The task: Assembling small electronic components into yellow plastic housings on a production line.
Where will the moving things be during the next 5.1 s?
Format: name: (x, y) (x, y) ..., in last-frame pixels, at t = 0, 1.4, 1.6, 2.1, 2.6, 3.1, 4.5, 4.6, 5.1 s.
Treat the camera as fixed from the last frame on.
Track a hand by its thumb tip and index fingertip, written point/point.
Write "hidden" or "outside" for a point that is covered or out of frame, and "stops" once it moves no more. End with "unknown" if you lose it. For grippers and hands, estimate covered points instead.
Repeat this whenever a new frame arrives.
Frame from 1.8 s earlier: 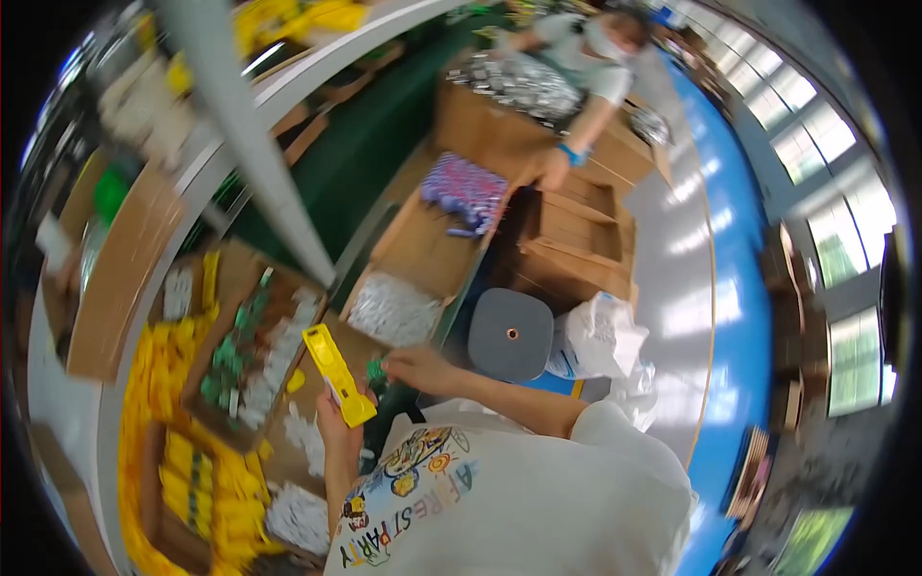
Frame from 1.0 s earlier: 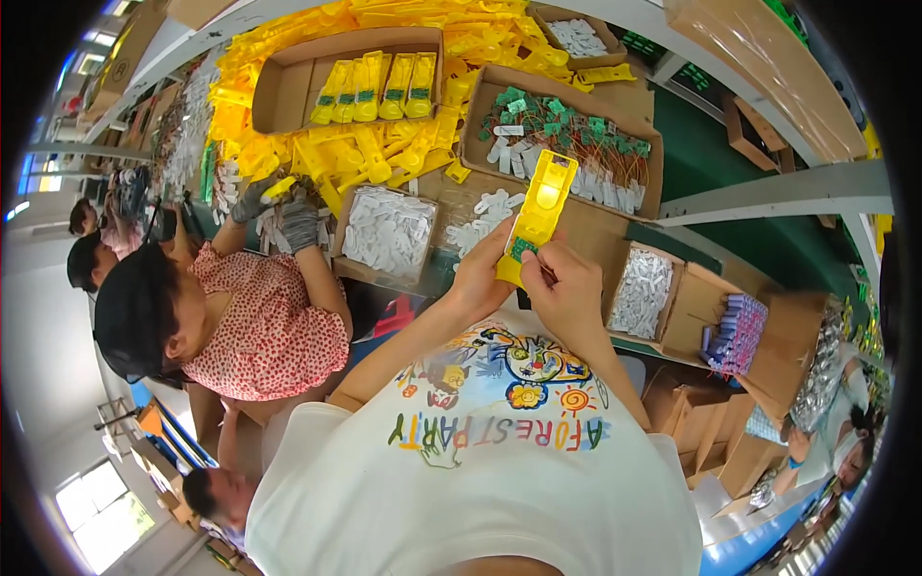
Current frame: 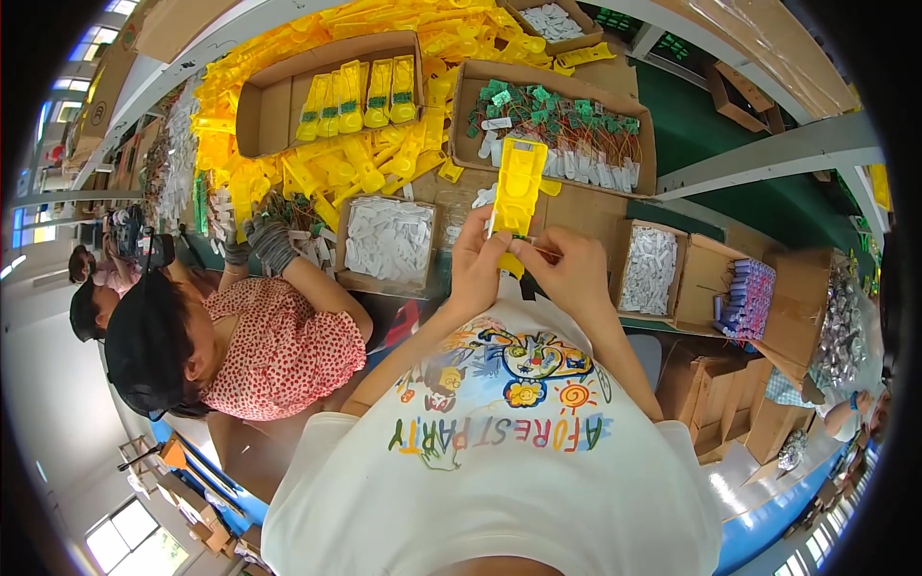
yellow plastic housing: (516, 202) (561, 218) (566, 223) (491, 201) (520, 207) (521, 213) (293, 107) stops
green circuit board with wires: (514, 240) (548, 248) (551, 253) (502, 226) (517, 242) (509, 231) (291, 116) stops
yellow plastic housing: hidden hidden hidden hidden hidden hidden (416, 191) (425, 241) (511, 238)
left hand: (508, 236)/(509, 206) (536, 254)/(544, 208) (541, 260)/(550, 211) (500, 222)/(500, 192) (532, 241)/(520, 212) (521, 259)/(515, 238) (390, 207)/(384, 199) (389, 231)/(394, 225) (528, 266)/(530, 266)
right hand: (520, 249)/(532, 256) (541, 243)/(535, 235) (544, 249)/(539, 241) (601, 241)/(573, 222) (575, 182)/(561, 191) (535, 168)/(523, 206) (537, 228)/(534, 218) (527, 221)/(525, 212) (545, 211)/(550, 209)

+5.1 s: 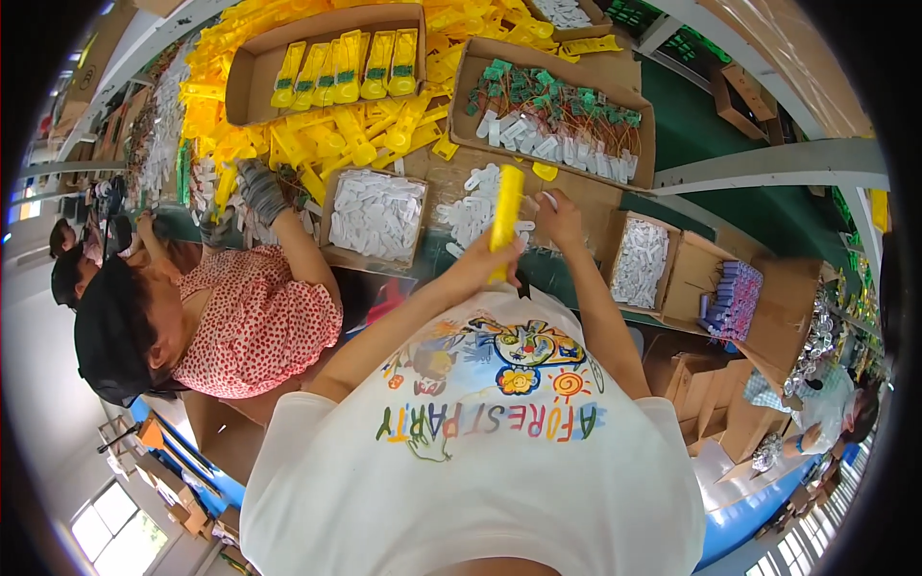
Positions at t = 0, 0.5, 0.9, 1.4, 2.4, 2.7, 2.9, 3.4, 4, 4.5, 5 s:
yellow plastic housing: (506, 220) (508, 199) (499, 207) (477, 212) (474, 125) (457, 142) (444, 144) (432, 166) (480, 164) stops
small white plastic piece: (549, 200) (519, 217) (504, 222) (476, 223) (474, 175) (464, 195) (455, 198) (451, 214) (461, 188) stops
green circuit board with wires: hidden hidden hidden hidden (532, 191) (512, 178) (512, 182) (500, 191) (485, 201) stops
left hand: (522, 250)/(523, 250) (504, 203)/(525, 222) (486, 209)/(511, 238) (464, 214)/(493, 239) (524, 186)/(509, 163) (505, 191)/(486, 167) (494, 188)/(477, 168) (481, 193)/(468, 183) (451, 177)/(492, 157) (462, 186)/(495, 162) (461, 185)/(477, 155)
right hand: (539, 196)/(544, 194) (520, 217)/(519, 224) (503, 229)/(502, 241) (474, 234)/(482, 251) (545, 161)/(533, 160) (524, 169)/(520, 154) (519, 185)/(505, 182) (502, 204)/(501, 223) (493, 212)/(502, 228) (489, 221)/(503, 231) (490, 209)/(496, 235)

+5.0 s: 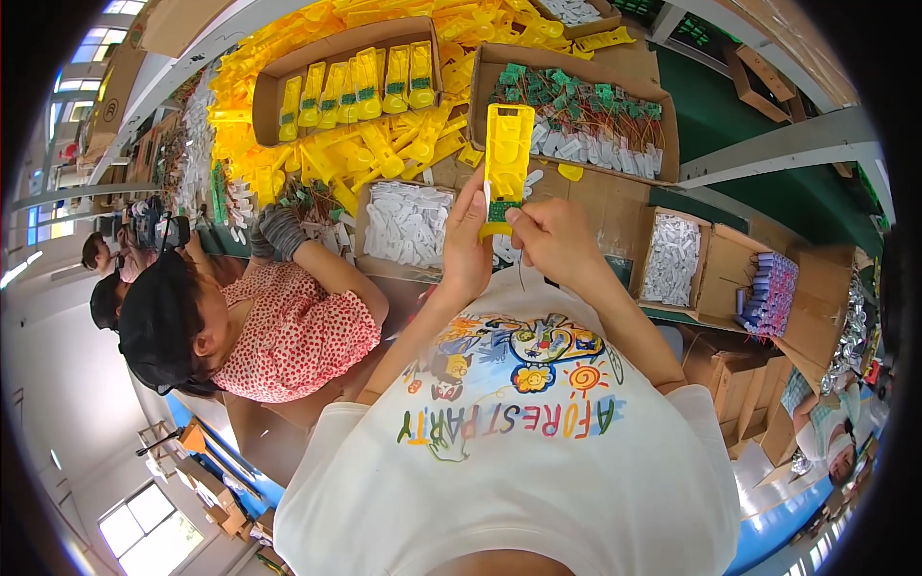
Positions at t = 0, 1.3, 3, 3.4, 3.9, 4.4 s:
yellow plastic housing: (507, 167) (470, 172) (386, 68) stops
small white plastic piece: (487, 193) (457, 196) hidden hidden hidden hidden
green circuit board with wires: (504, 210) (480, 205) hidden (382, 77) stops
yellow plastic housing: hidden hidden hidden (446, 130) (423, 134) (490, 284)
left hand: (480, 191)/(495, 160) (473, 197)/(464, 169) (406, 92)/(384, 73) (444, 153)/(430, 134) (412, 152)/(400, 142) (507, 254)/(497, 226)
right hand: (511, 213)/(519, 238) (558, 237)/(550, 243) (533, 100)/(533, 99) (540, 206)/(540, 202) (539, 188)/(539, 177) (539, 223)/(544, 218)

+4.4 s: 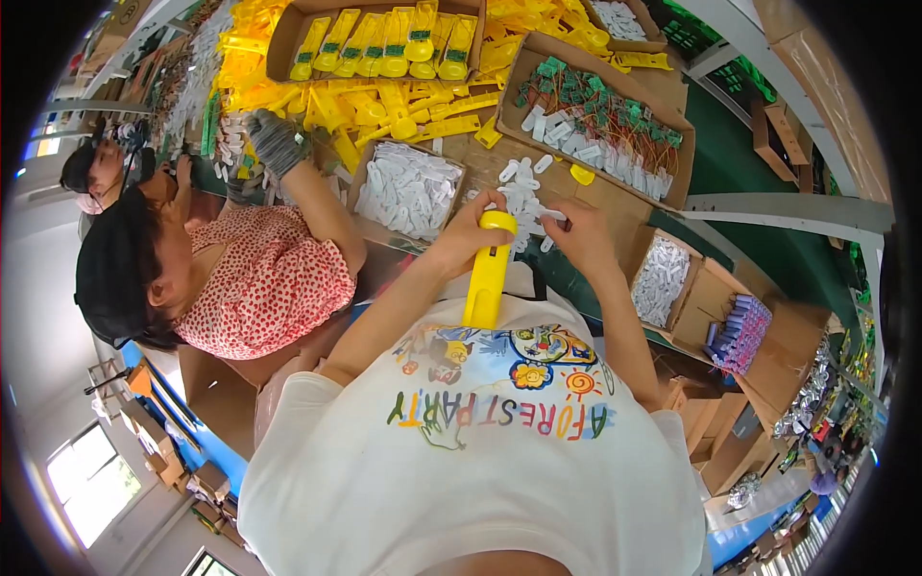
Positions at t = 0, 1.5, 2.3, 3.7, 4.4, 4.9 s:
yellow plastic housing: (488, 269) (495, 196) (454, 169) (427, 134) (454, 132) (473, 131)
small white plastic piece: (552, 215) (509, 206) hidden (445, 180) (439, 163) (455, 158)
green circuit board with wires: hidden hidden (555, 87) (505, 169) (454, 164) (467, 168)
left hand: (512, 242)/(506, 212) (489, 175)/(512, 196) (431, 160)/(473, 159) (487, 174)/(450, 148) (429, 154)/(456, 129) (442, 152)/(462, 126)
right hand: (547, 219)/(552, 215) (509, 213)/(515, 224) (557, 84)/(559, 76) (510, 179)/(514, 187) (459, 170)/(478, 179) (476, 172)/(493, 187)

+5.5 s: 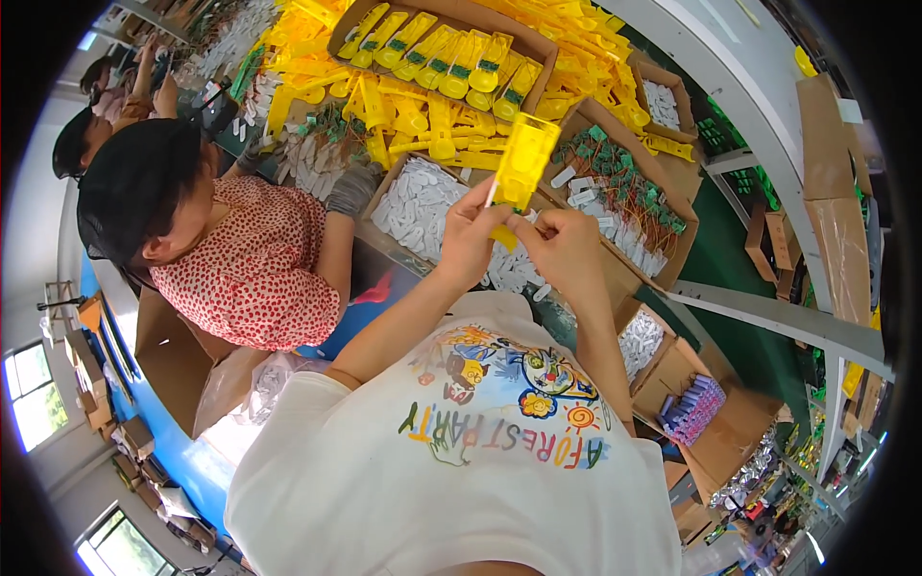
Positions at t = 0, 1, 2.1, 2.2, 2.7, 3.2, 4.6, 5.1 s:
yellow plastic housing: (520, 176) (507, 186) (535, 207) (547, 204) (559, 210) (444, 36) stops
small white plastic piece: (491, 193) (487, 193) (519, 238) (526, 238) (529, 236) hidden hidden hidden
green circuit board with wires: (510, 212) (511, 215) (541, 216) (548, 217) hidden hidden (425, 33) (425, 33)
left hand: (509, 213)/(515, 176) (503, 204)/(511, 184) (525, 244)/(522, 216) (542, 247)/(540, 217) (542, 245)/(543, 221) (459, 53)/(444, 26) (525, 229)/(540, 246) (517, 219)/(542, 237)
right hand: (524, 224)/(531, 239) (588, 236)/(573, 210) (599, 146)/(590, 158) (585, 145)/(555, 161) (578, 154)/(551, 190) (524, 190)/(521, 166) (537, 250)/(534, 266) (537, 230)/(534, 235)

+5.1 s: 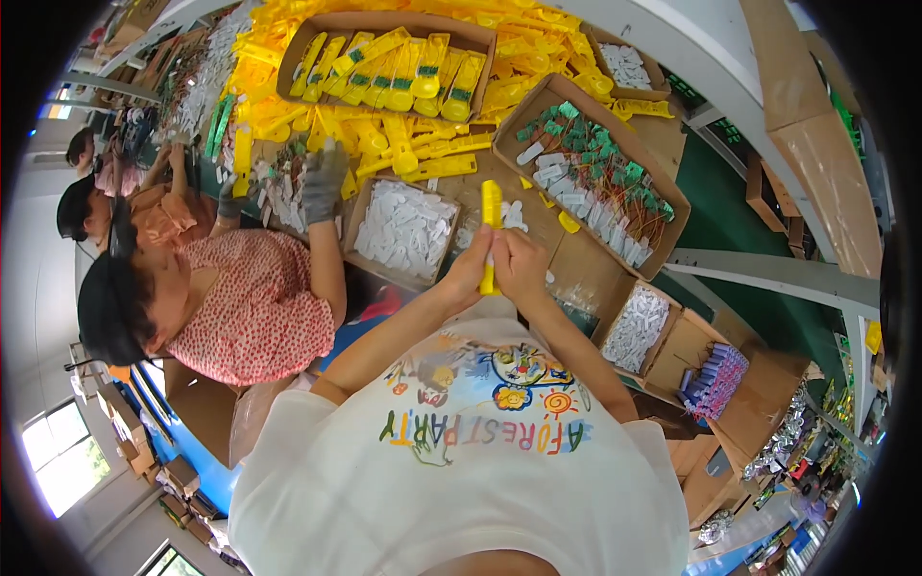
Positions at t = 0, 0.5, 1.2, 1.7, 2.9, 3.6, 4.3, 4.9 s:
yellow plastic housing: (490, 235) (453, 209) (475, 165) (456, 180) (494, 201) (495, 206) (514, 228) (497, 241)
small white plastic piece: hidden hidden (472, 215) (456, 233) (467, 221) (469, 223) hidden hidden
green circuit board with wires: hidden (563, 123) (531, 216) (513, 224) (483, 243) (490, 248) (504, 248) (486, 261)
left hand: (482, 224)/(513, 235) (432, 202)/(468, 200) (516, 222)/(494, 185) (497, 230)/(469, 193) (460, 213)/(488, 191) (485, 233)/(503, 200) (496, 235)/(522, 219) (472, 243)/(504, 228)
right hand: (502, 231)/(503, 236) (564, 124)/(572, 115) (547, 210)/(545, 186) (525, 226)/(516, 243) (494, 252)/(505, 265) (493, 256)/(496, 250) (512, 254)/(500, 250) (488, 278)/(489, 281)

